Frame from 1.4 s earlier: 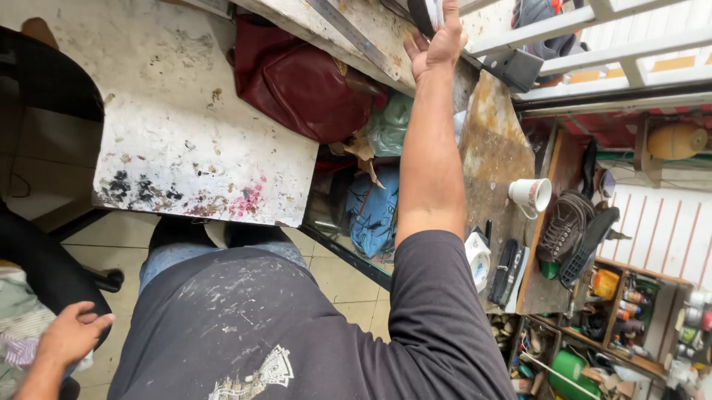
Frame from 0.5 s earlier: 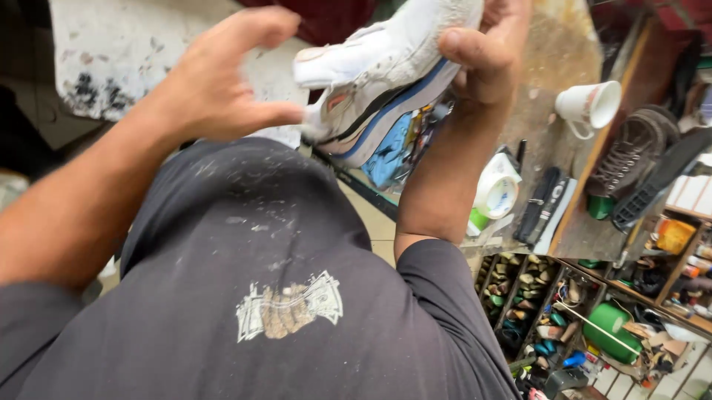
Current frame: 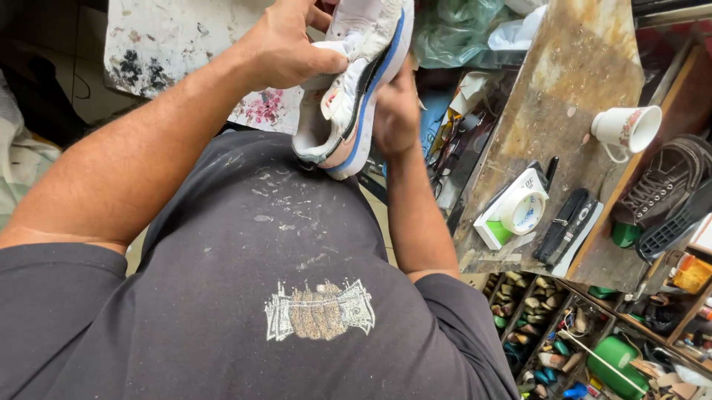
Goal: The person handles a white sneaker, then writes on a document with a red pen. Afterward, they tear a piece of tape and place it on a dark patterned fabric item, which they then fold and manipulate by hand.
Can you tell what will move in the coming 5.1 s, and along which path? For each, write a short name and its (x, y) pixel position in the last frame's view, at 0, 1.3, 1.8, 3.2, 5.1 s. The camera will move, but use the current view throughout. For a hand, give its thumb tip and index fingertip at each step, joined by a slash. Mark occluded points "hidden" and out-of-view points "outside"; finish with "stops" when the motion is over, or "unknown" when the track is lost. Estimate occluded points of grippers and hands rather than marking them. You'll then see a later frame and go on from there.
white sneaker with blue sole stripe: (356, 83) (301, 94) (335, 33) (335, 9) (180, 57)
left hand: (338, 63)/(342, 25) (303, 75)/(310, 45) (325, 77)/outside (342, 13)/outside (168, 64)/(165, 62)
right hand: (368, 95)/(380, 37) (327, 145)/(317, 93) (419, 19)/outside (334, 117)/(357, 28) (325, 161)/(335, 139)

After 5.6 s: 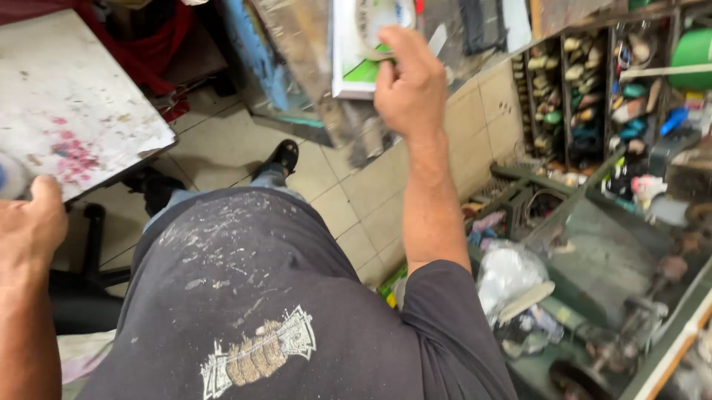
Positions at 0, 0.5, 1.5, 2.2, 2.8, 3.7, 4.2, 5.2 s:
white sneaker with blue sole stripe: (9, 178) hidden hidden hidden hidden hidden (178, 245) hidden
roll of masking tape: (385, 22) hidden hidden outside stops
white and green receipt book: (363, 53) (363, 53) (409, 42) (398, 45) (393, 52) (410, 56) (397, 137) (388, 149)
red ballpoint pen: (419, 7) (419, 7) outside (502, 8) (481, 25) (451, 42) (436, 113) (437, 110)
left hand: (38, 177)/(19, 178) (265, 166)/(232, 138) (399, 104)/(407, 58) (392, 99)/(402, 64) (394, 86)/(401, 49) (431, 107)/(417, 63) (407, 144)/(366, 124) (387, 150)/(362, 144)

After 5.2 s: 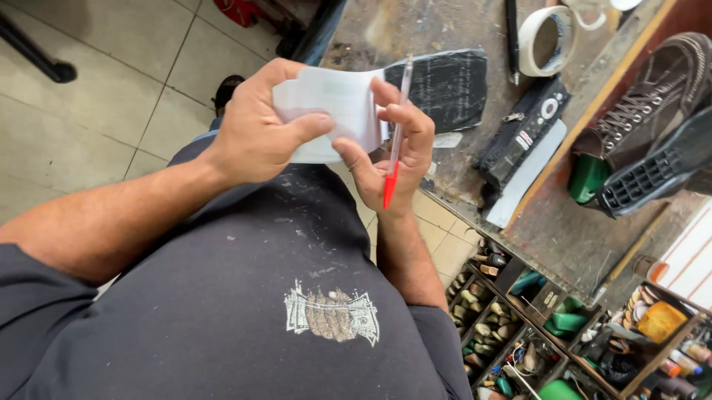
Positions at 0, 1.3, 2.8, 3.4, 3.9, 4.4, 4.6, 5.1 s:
white and green receipt book: (328, 111) (347, 110) (375, 101) (365, 101) (390, 114) (383, 118) (365, 110) (343, 98)
red ballpoint pen: (397, 136) (430, 140) (461, 169) (474, 186) (447, 184) (427, 172) (484, 153) (453, 140)
left hand: (326, 119)/(315, 88) (378, 122)/(374, 78) (396, 133)/(404, 115) (398, 134)/(410, 103) (388, 119)/(381, 130) (370, 164)/(378, 119) (411, 199)/(406, 134) (374, 163)/(408, 116)
right hand: (337, 143)/(386, 113) (395, 140)/(428, 118) (441, 150)/(459, 148) (454, 169)/(476, 172) (426, 165)/(442, 161) (390, 163)/(421, 149) (459, 142)/(483, 132) (441, 120)/(450, 122)

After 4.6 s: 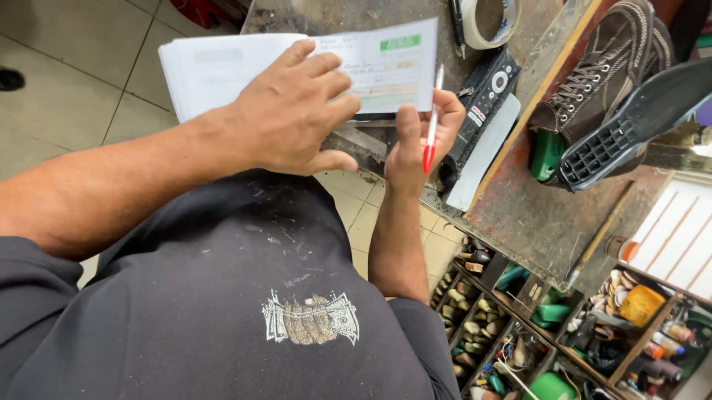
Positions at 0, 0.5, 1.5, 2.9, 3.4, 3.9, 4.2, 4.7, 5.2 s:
white and green receipt book: (298, 76) (278, 68) (275, 54) (295, 95) (280, 58) (282, 56) (283, 59) (285, 62) (298, 68)
red ballpoint pen: (434, 120) (401, 110) (435, 84) (441, 87) (437, 80) (438, 83) (438, 88) (442, 91) (331, 142)
left hand: (359, 175)/(349, 104) (321, 140)/(350, 84) (330, 84)/(341, 66) (364, 61)/(364, 61) (322, 118)/(332, 60) (323, 117)/(332, 60) (323, 118)/(333, 64) (325, 120)/(338, 63) (200, 118)/(190, 73)
right hand: (405, 108)/(432, 97) (387, 88)/(397, 89) (387, 68)/(387, 67) (398, 66)/(402, 69) (395, 61)/(396, 63) (394, 64)/(396, 65) (397, 64)/(397, 70) (400, 70)/(401, 75) (311, 115)/(309, 93)

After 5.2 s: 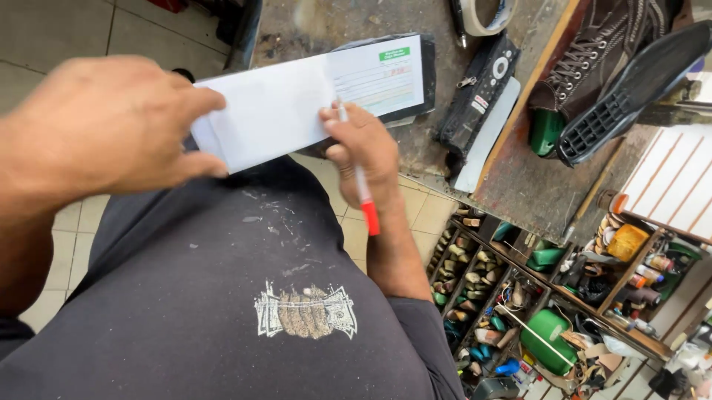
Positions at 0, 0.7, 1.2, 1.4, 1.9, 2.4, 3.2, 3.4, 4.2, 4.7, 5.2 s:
white and green receipt book: (317, 100) (296, 84) (305, 84) (309, 85) (321, 90) (323, 86) (294, 90) stops
red ballpoint pen: (357, 169) (417, 158) (423, 166) (428, 169) (376, 166) (404, 173) (379, 75) (380, 74) (383, 81) (385, 78) (387, 77)
left hand: (231, 163)/(210, 116) (347, 110)/(336, 94) (360, 116)/(344, 92) (360, 113)/(344, 94) (363, 127)/(349, 116) (340, 137)/(335, 107) (321, 150)/(321, 104) (320, 147)/(322, 101) (316, 149)/(327, 99) stops
right hand: (337, 147)/(330, 123) (408, 126)/(412, 117) (410, 139)/(423, 130) (412, 143)/(427, 136) (358, 138)/(373, 121) (383, 143)/(386, 135) (333, 54)/(331, 60) (332, 55)/(330, 58) (342, 59)/(339, 60) stops

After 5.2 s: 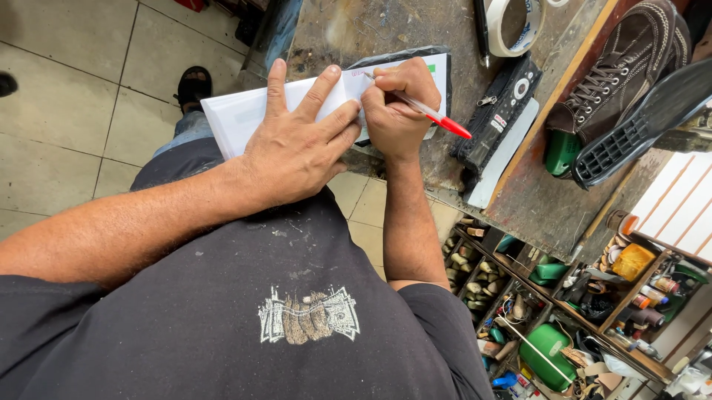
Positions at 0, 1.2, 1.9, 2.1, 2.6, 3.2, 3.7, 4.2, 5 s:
red ballpoint pen: (418, 106) (446, 93) (428, 103) (430, 103) (433, 101) (433, 103) (409, 116) stops
right hand: (380, 86)/(379, 91) (385, 72)/(387, 84) (389, 80)/(389, 85) (391, 81)/(391, 85) (394, 80)/(395, 84) (395, 79)/(396, 84) (371, 91)/(371, 95) (373, 97)/(372, 99) (378, 93)/(379, 97)

